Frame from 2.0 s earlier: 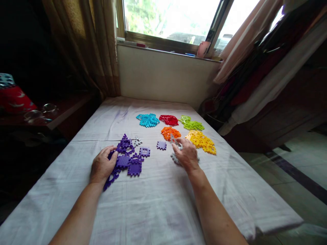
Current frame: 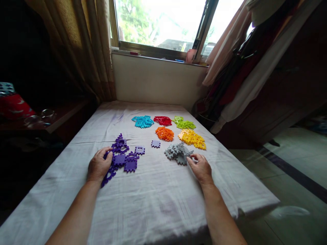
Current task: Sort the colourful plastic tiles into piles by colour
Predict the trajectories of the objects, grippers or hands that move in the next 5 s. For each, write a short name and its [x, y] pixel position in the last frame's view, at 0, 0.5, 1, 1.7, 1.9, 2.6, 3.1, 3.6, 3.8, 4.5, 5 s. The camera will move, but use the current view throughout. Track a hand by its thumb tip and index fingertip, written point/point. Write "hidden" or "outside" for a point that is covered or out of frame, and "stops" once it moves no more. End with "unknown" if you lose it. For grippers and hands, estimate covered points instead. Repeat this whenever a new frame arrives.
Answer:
purple solid square tile: [156, 144] [156, 144] [156, 144] [151, 145] [145, 142] [142, 137] [142, 137] hidden hidden hidden hidden
purple window tile: [140, 150] [140, 150] [140, 150] [140, 150] [140, 150] [139, 150] [144, 138] [144, 137] [144, 137] hidden hidden
purple openwork tile: [133, 157] [133, 157] [133, 157] [133, 157] [133, 157] [133, 157] [133, 157] [132, 157] [132, 153] [143, 138] hidden
purple solid square tile: [131, 165] [131, 165] [131, 165] [131, 165] [131, 165] [131, 165] [131, 165] [131, 165] [129, 161] [128, 154] [142, 141]
left hand: [110, 152]/[112, 150] [111, 152]/[113, 150] [111, 152]/[113, 150] [111, 152]/[113, 150] [111, 152]/[114, 150] [105, 150]/[106, 147] [106, 150]/[108, 147] [133, 170]/[129, 151] [130, 167]/[126, 151] [128, 158]/[126, 154] [114, 152]/[114, 147]
right hand: [188, 158]/[189, 157] [187, 158]/[188, 157] [188, 152]/[188, 150] [151, 148]/[149, 144] [147, 145]/[144, 142] [142, 156]/[139, 151] [145, 141]/[146, 138] [137, 158]/[136, 155] [140, 151]/[139, 152] [137, 154]/[134, 148] [146, 143]/[146, 145]

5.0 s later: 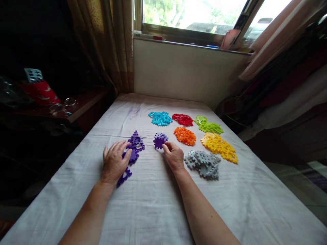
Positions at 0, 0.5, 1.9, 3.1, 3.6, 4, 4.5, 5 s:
purple solid square tile: [131, 155] [131, 155] [156, 139] hidden hidden hidden hidden hidden
purple triangle tile: [135, 137] [135, 137] [135, 137] [165, 143] [166, 144] hidden hidden hidden
purple frame tile: hidden [139, 146] [139, 146] [139, 146] [140, 145] [153, 137] [163, 138] hidden
left hand: [130, 150]/[130, 145] [125, 148]/[123, 143] [120, 146]/[122, 142] [131, 151]/[132, 151] [131, 150]/[133, 147] [131, 150]/[132, 148] [133, 151]/[134, 151] [133, 152]/[134, 153]
right hand: [164, 145]/[163, 145] [161, 144]/[159, 142] [153, 138]/[152, 136] [168, 144]/[168, 145] [143, 152]/[141, 146] [151, 144]/[151, 142] [160, 140]/[159, 137] [139, 150]/[138, 146]

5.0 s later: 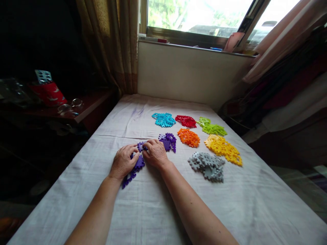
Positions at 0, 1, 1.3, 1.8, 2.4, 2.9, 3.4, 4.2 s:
purple solid square tile: [139, 161] [137, 161] [143, 153] [167, 139] stops
purple solid square tile: hidden hidden [138, 164] [138, 164] [154, 149] hidden hidden hidden
purple solid square tile: hidden [129, 157] [129, 157] [129, 157] [129, 157] [129, 157] [139, 153] [156, 139]
left hand: [137, 153]/[138, 153] [124, 143]/[126, 141] [124, 144]/[125, 141] [127, 143]/[129, 141] [129, 144]/[130, 142] [130, 144]/[132, 142] [122, 141]/[126, 140] [113, 139]/[118, 139]
right hand: [143, 151]/[142, 147] [137, 166]/[139, 157] [144, 156]/[147, 150] [151, 156]/[153, 150] [156, 153]/[159, 149] [152, 151]/[153, 147] [143, 157]/[144, 151] [130, 166]/[134, 157]

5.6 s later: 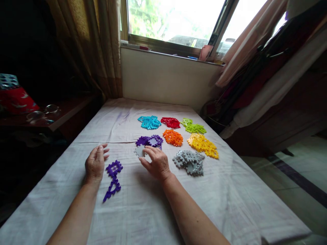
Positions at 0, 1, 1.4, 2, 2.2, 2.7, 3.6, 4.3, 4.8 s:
purple triangle tile: [112, 189] [112, 189] [116, 180] [152, 142] hidden hidden hidden hidden hidden
purple window tile: [114, 168] [114, 168] [114, 168] [117, 164] [117, 161] [140, 145] hidden hidden hidden
pile of grey tiles: [189, 162] [189, 162] [189, 162] [189, 162] [189, 162] [189, 162] [189, 162] [189, 162] [175, 157]
left hand: [101, 146]/[106, 146] [103, 147]/[109, 146] [103, 147]/[110, 146] [122, 170]/[117, 156] [123, 166]/[119, 154] [138, 154]/[132, 141] [127, 165]/[129, 161] [127, 167]/[129, 162] [133, 165]/[129, 157]
right hand: [142, 157]/[143, 152] [129, 182]/[128, 175] [119, 182]/[120, 180] [152, 144]/[152, 143] [157, 149]/[155, 151] [157, 155]/[155, 159] [158, 164]/[155, 165] [164, 167]/[160, 166] [182, 149]/[182, 145]

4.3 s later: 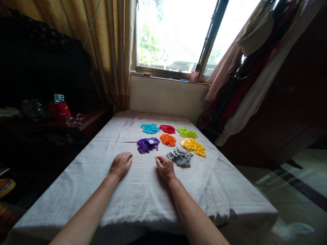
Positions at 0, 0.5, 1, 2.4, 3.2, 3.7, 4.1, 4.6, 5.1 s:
pile of grey tiles: [180, 157] [169, 153] [150, 147] [150, 147] [150, 147] [150, 147] [150, 147] [150, 147] [132, 146]
pile of yellow tiles: [193, 146] [193, 146] [193, 146] [193, 146] [193, 146] [193, 146] [193, 146] [164, 151] [148, 149]
pile of orange tiles: [168, 140] [168, 140] [166, 138] [146, 131] [146, 131] [146, 131] hidden hidden hidden
pile of green tiles: [187, 133] [187, 133] [187, 133] [183, 133] [158, 133] [155, 135] [153, 137] [160, 139] [138, 133]
pile of red tiles: [167, 129] [167, 129] [167, 129] [167, 129] [150, 127] [148, 125] [146, 124] stops
pile of blue tiles: [150, 129] [150, 129] [150, 129] [150, 129] [150, 129] [141, 128] [132, 128] stops
pile of purple tiles: [147, 145] [147, 145] [147, 145] [147, 145] [147, 145] [147, 145] [147, 145] [147, 145] [126, 135]
left hand: [130, 159]/[132, 156] [135, 158]/[132, 153] [131, 151]/[129, 145] [126, 148]/[122, 144] [126, 147]/[123, 141] [126, 148]/[124, 141] [128, 147]/[123, 142] [133, 150]/[127, 139] [127, 145]/[123, 137]
right hand: [159, 158]/[156, 159] [174, 148]/[175, 146] [171, 138]/[172, 134] [183, 129]/[185, 129] [152, 124]/[152, 124] unknown

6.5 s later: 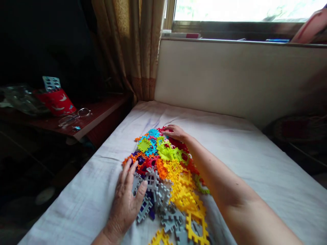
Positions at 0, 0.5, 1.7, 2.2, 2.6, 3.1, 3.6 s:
pile of grey tiles: [153, 196] [152, 209] hidden hidden hidden hidden hidden
pile of blue tiles: [152, 140] [152, 140] [146, 145] [155, 142] stops
heap of mixed-colour tiles: hidden hidden [172, 183] [169, 182] [167, 198] [170, 192] [172, 187]
left hand: [141, 182]/[136, 163] [149, 185]/[143, 161] [146, 155]/[142, 141] [152, 152]/[148, 144] [142, 154]/[145, 145] outside/[163, 202] [161, 242]/[160, 205]
right hand: [162, 132]/[163, 132] [156, 171]/[154, 161] [210, 162]/[210, 150] [185, 170]/[192, 158] [175, 164]/[174, 150] outside/[178, 201] [205, 220]/[201, 212]

